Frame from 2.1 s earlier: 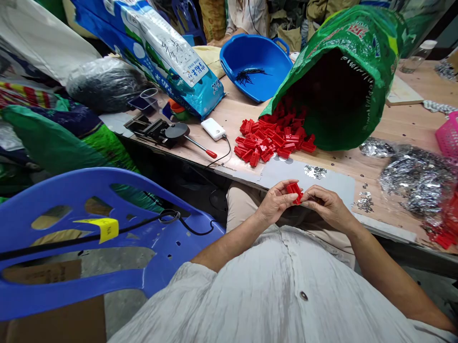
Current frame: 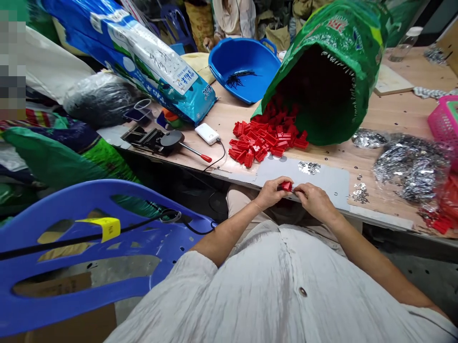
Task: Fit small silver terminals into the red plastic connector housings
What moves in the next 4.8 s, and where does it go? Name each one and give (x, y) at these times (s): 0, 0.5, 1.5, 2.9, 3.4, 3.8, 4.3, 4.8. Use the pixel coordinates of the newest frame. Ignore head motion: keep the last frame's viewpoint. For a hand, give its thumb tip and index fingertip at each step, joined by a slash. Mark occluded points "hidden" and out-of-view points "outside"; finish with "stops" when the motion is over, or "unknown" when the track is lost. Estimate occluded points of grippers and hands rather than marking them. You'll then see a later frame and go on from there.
red plastic connector housing: (286, 186) (288, 189) (278, 206) hidden hidden hidden hidden hidden
red plastic connector housing: hidden hidden hidden (283, 186) (289, 189) (290, 191) stops
small metal pick tool: (295, 192) hidden hidden hidden hidden (321, 184) (306, 192) (306, 192)
left hand: (291, 194)/(294, 184) (286, 183)/(284, 187) (283, 202)/(279, 198) (288, 191)/(284, 183) (296, 197)/(289, 185) (297, 198)/(295, 187) stops
right hand: (298, 193)/(293, 193) (300, 196)/(294, 183) (289, 174)/(286, 169) (359, 177)/(358, 178) (362, 174)/(364, 176) (319, 186)/(319, 185) (302, 193)/(298, 193) (303, 192)/(297, 193)

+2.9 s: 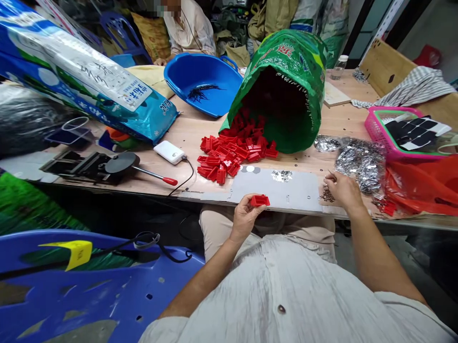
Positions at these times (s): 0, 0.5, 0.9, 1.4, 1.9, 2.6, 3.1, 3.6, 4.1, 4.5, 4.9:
red plastic connector housing: (260, 201) (265, 204) (267, 206) (268, 209) (268, 209) (269, 209) (271, 215) (270, 216) (255, 204) (254, 202) (253, 200)
small metal pick tool: hidden hidden (294, 194) (281, 204) (282, 204) (285, 198) (282, 201) (281, 202) (284, 175) stops
left hand: (265, 206)/(260, 197) (273, 211)/(265, 199) (274, 212)/(270, 202) (274, 214)/(272, 204) (273, 213)/(271, 202) (275, 215)/(272, 203) (278, 219)/(275, 208) (276, 226)/(266, 213) (259, 209)/(252, 199) unknown
right hand: (325, 180)/(325, 181) (328, 177)/(329, 178) (292, 196)/(293, 194) (279, 205)/(275, 206) (279, 205)/(274, 207) (277, 206)/(281, 205) (275, 211)/(279, 208) (278, 215)/(279, 211) (283, 175)/(281, 176) stops

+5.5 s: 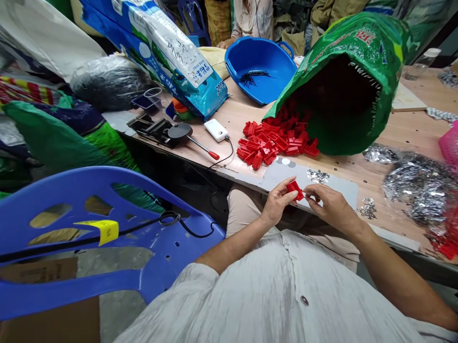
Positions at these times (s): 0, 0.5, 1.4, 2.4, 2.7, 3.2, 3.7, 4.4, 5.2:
red plastic connector housing: (295, 190) (301, 194) (295, 191) (296, 191) (295, 192) (299, 199) (300, 200) (301, 203) (300, 199)
small metal pick tool: (311, 195) (311, 197) (311, 198) (303, 199) (303, 200) hidden hidden hidden hidden
left hand: (298, 193)/(296, 177) (304, 199)/(305, 185) (300, 200)/(300, 188) (298, 199)/(304, 191) (300, 201)/(303, 191) (298, 193)/(293, 197) (297, 192)/(300, 196) (298, 194)/(300, 198) (297, 195)/(292, 201)
right hand: (310, 198)/(302, 194) (311, 206)/(302, 205) (311, 202)/(304, 197) (305, 200)/(302, 200) (306, 201)/(302, 197) (310, 208)/(305, 191) (309, 207)/(303, 197) (309, 208)/(302, 199) (307, 203)/(307, 211)

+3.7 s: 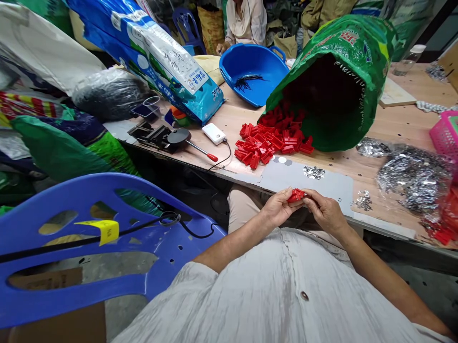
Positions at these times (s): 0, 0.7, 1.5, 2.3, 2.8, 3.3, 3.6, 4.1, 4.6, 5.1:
red plastic connector housing: (296, 195) (297, 198) (296, 194) (290, 205) hidden hidden hidden hidden hidden hidden
red plastic connector housing: hidden hidden hidden hidden (304, 150) (290, 187) (294, 197) (299, 198) stops
small metal pick tool: hidden hidden hidden hidden hidden hidden (325, 193) (368, 188) (367, 185) (318, 196)
left hand: (293, 188)/(296, 191) (294, 190)/(296, 193) (292, 190)/(288, 196) (290, 199)/(285, 205) (286, 206)/(281, 202) (292, 193)/(288, 185) (295, 197)/(292, 195) (303, 203)/(296, 196) (305, 206)/(300, 194) (309, 206)/(305, 193)
right hand: (305, 201)/(299, 192) (305, 202)/(298, 194) (303, 198)/(304, 206) (308, 186)/(305, 191) (309, 155)/(307, 150) (297, 192)/(295, 193) (326, 197)/(322, 193) (366, 190)/(366, 192) (362, 185)/(362, 186) (313, 197)/(311, 197)

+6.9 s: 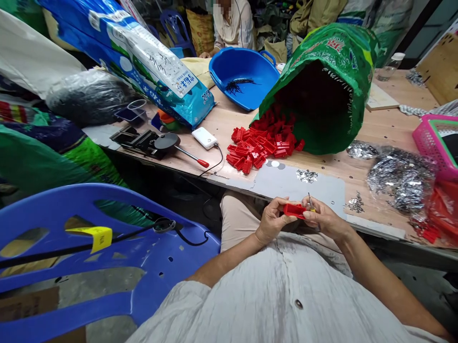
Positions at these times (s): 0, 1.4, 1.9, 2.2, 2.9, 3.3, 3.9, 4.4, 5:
red plastic connector housing: (294, 211) (283, 198) (288, 202) (291, 204) (290, 198) (286, 196) (286, 194) (286, 193) (283, 197)
small metal pick tool: (311, 203) (311, 185) (308, 192) (307, 191) (307, 193) (301, 194) (297, 200) (294, 200) hidden
left hand: (299, 219)/(293, 207) (289, 202)/(283, 196) (296, 207)/(292, 197) (297, 209)/(296, 199) (294, 204)/(289, 191) (292, 202)/(291, 190) (289, 200)/(295, 189) (289, 199)/(294, 191) (287, 196)/(286, 195)
right hand: (304, 214)/(304, 209) (305, 188)/(304, 188) (294, 195)/(298, 197) (295, 196)/(302, 201) (297, 197)/(303, 201) (302, 195)/(296, 190) (297, 201)/(292, 199) (296, 201)/(291, 201) (300, 205)/(293, 195)

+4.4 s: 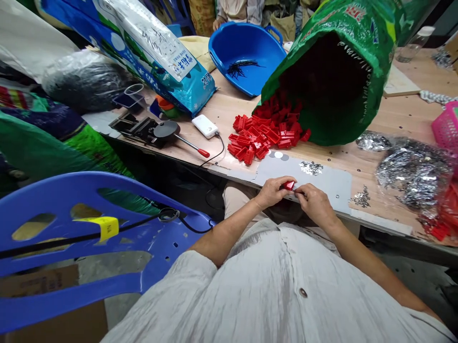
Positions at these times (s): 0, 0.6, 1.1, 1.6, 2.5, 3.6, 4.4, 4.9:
red plastic connector housing: (288, 186) (286, 190) (292, 194) (285, 207) hidden hidden hidden hidden
red plastic connector housing: hidden hidden hidden hidden hidden (267, 171) (285, 182) (288, 186)
small metal pick tool: (296, 192) hidden hidden hidden (309, 169) (309, 176) (302, 190) (309, 193)
left hand: (291, 192)/(298, 183) (290, 189)/(288, 188) (288, 188)/(292, 190) (286, 198)/(282, 204) (263, 174)/(261, 171) (269, 173)/(269, 158) (290, 186)/(291, 171) (292, 189)/(293, 175)
right hand: (298, 193)/(294, 194) (303, 198)/(296, 187) (301, 198)/(294, 188) (311, 186)/(306, 184) (308, 172)/(308, 173) (302, 178)/(300, 174) (293, 194)/(290, 192) (302, 197)/(302, 195)

